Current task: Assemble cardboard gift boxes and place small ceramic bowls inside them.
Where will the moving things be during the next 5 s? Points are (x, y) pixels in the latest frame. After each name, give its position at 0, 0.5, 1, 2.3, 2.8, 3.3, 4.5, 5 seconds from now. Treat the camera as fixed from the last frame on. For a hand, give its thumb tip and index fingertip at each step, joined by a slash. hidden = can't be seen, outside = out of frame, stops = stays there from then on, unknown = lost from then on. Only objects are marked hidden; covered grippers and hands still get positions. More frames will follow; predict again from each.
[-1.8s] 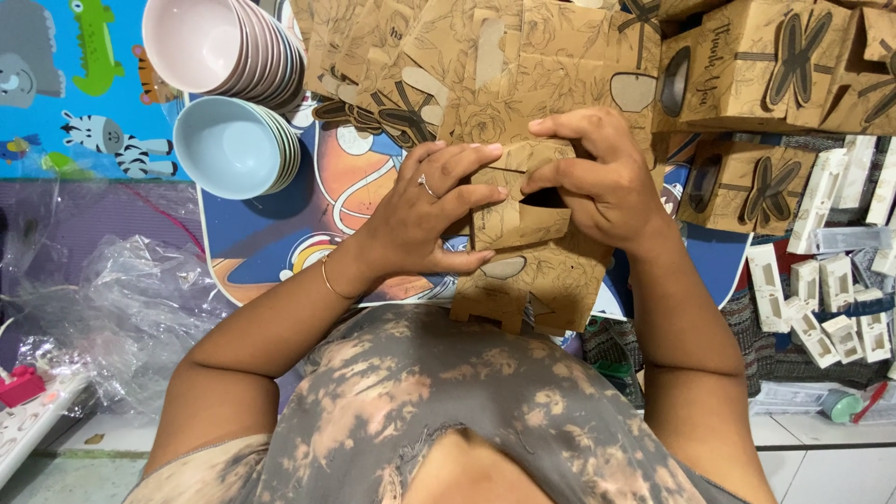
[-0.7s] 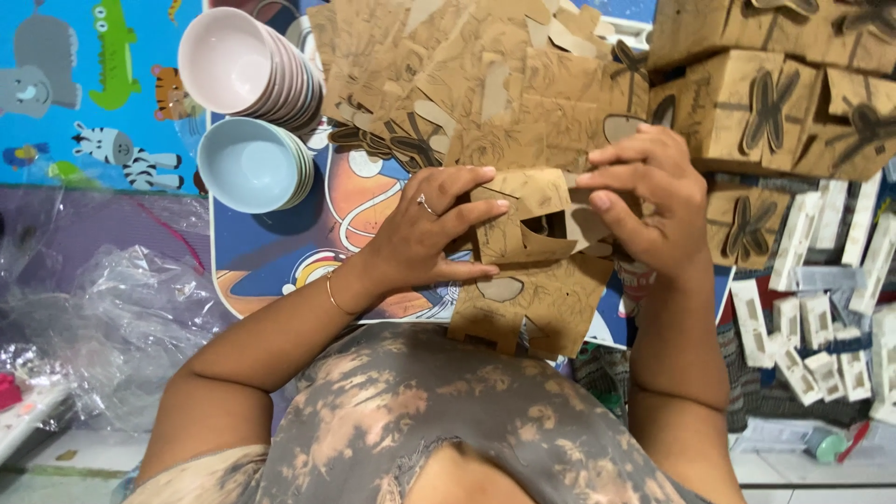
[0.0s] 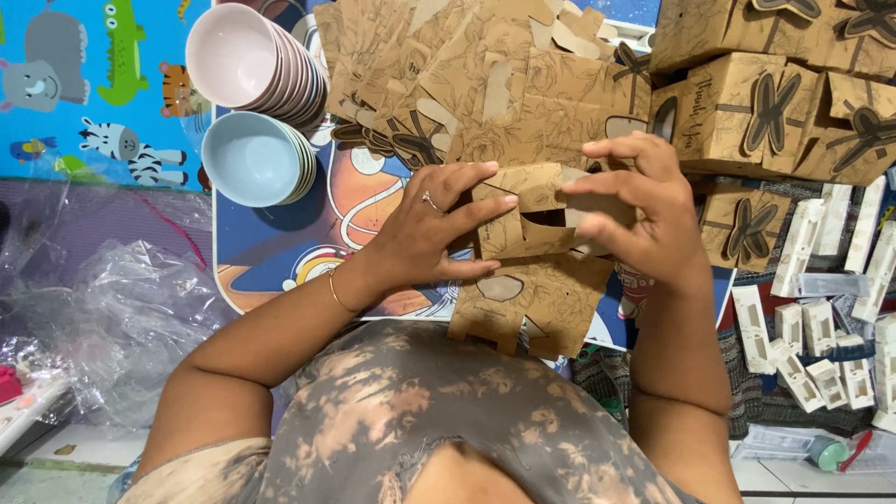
left hand: (502, 266)/(513, 204) (501, 269)/(514, 202) (500, 281)/(511, 202) (505, 268)/(518, 194) (503, 271)/(517, 198) (506, 266)/(518, 191) (505, 266)/(518, 192) (513, 263)/(526, 190)
right hand: (574, 230)/(572, 188) (535, 216)/(542, 204) (599, 205)/(599, 167) (538, 225)/(544, 184) (535, 227)/(538, 186) (540, 208)/(548, 176) (538, 204)/(540, 178) (544, 199)/(547, 173)

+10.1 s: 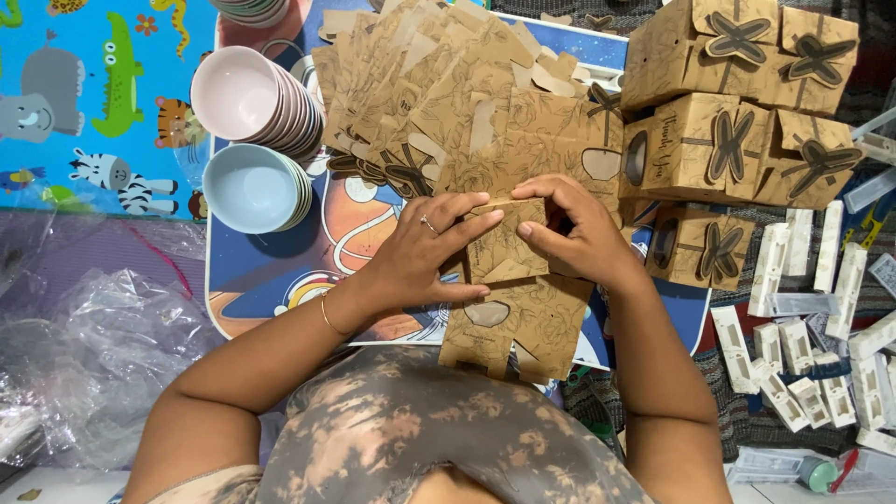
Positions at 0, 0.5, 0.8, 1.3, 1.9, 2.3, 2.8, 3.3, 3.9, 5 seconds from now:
brown cardboard gift box: (505, 241) (504, 239) (503, 240) (505, 240) (503, 244) (491, 247) (500, 259) (513, 218) (508, 222) (498, 243)
left hand: (490, 294)/(499, 216) (486, 291)/(497, 213) (486, 291)/(496, 213) (486, 294)/(497, 216) (484, 298)/(486, 205) (470, 318)/(469, 202) (438, 297)/(458, 191) (471, 268)/(448, 191) (443, 233)/(434, 176) (464, 238)/(438, 245)
right hand: (519, 225)/(515, 193) (519, 226)/(515, 192) (517, 224)/(512, 190) (520, 225)/(515, 193) (530, 222)/(517, 193) (571, 248)/(566, 182) (521, 285)/(520, 215) (623, 175)/(559, 157) (580, 206)/(609, 156) (529, 224)/(555, 248)

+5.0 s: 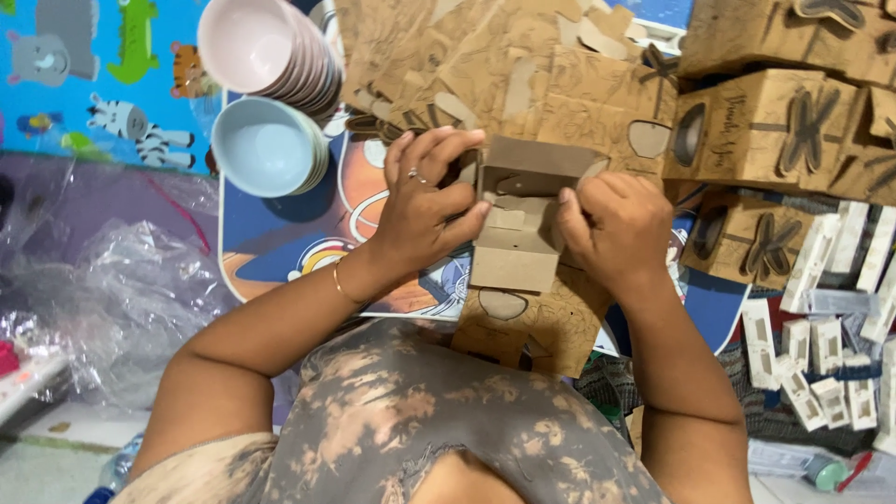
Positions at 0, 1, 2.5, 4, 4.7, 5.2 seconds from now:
brown cardboard gift box: (529, 210) (589, 188) (549, 229) (545, 238) (550, 242) (552, 219)
small light blue bowl: (262, 146) (262, 146) (730, 200) (551, 234) (551, 239) (552, 215)
left hand: (493, 202)/(464, 209) (494, 153)/(545, 142) (495, 196)/(501, 164) (495, 203)/(501, 181) (489, 208)/(494, 172) (479, 191)/(469, 137)
right hand: (564, 192)/(589, 219) (347, 203)/(301, 179) (752, 260)/(785, 216) (589, 206)/(579, 213) (619, 194)/(620, 186) (652, 186)/(646, 172)

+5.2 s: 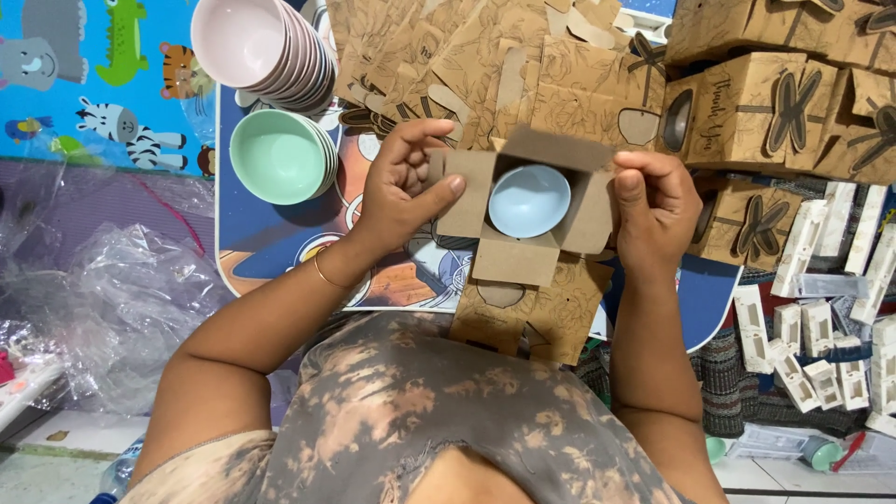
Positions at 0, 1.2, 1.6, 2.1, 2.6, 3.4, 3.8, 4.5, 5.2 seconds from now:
left hand: (455, 179)/(443, 124) (457, 173)/(447, 132) (454, 170)/(446, 133) (455, 173)/(447, 136) (461, 178)/(455, 143) stops
right hand: (626, 168)/(622, 155) (576, 195)/(557, 183) (560, 250)/(547, 185) (534, 250)/(554, 175) (547, 233)/(560, 186) (545, 213)/(558, 182) (550, 214)/(561, 192) (566, 215)/(578, 196) (623, 193)/(635, 170)

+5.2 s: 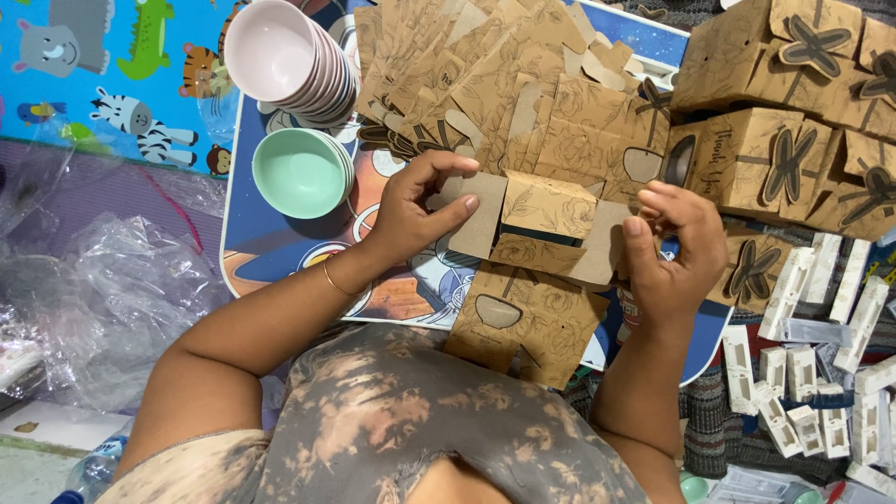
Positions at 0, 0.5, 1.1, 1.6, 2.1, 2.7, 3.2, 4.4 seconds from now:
brown cardboard gift box: (543, 225) (544, 224) (546, 225) (532, 230) (538, 232) (530, 241) (532, 210) (533, 232)
left hand: (476, 198)/(476, 164) (435, 177)/(462, 151) (473, 201)/(496, 167) (482, 230)/(507, 195) (504, 242)/(519, 198) (510, 242)/(506, 210) (496, 220)/(477, 209) (512, 240)/(511, 229)
right hand: (631, 217)/(644, 197) (646, 211)/(655, 186) (684, 226)/(679, 205) (591, 248)/(604, 226) (550, 248)/(547, 209) (554, 234)/(558, 193) (561, 289)/(581, 203) (543, 239)/(538, 243)

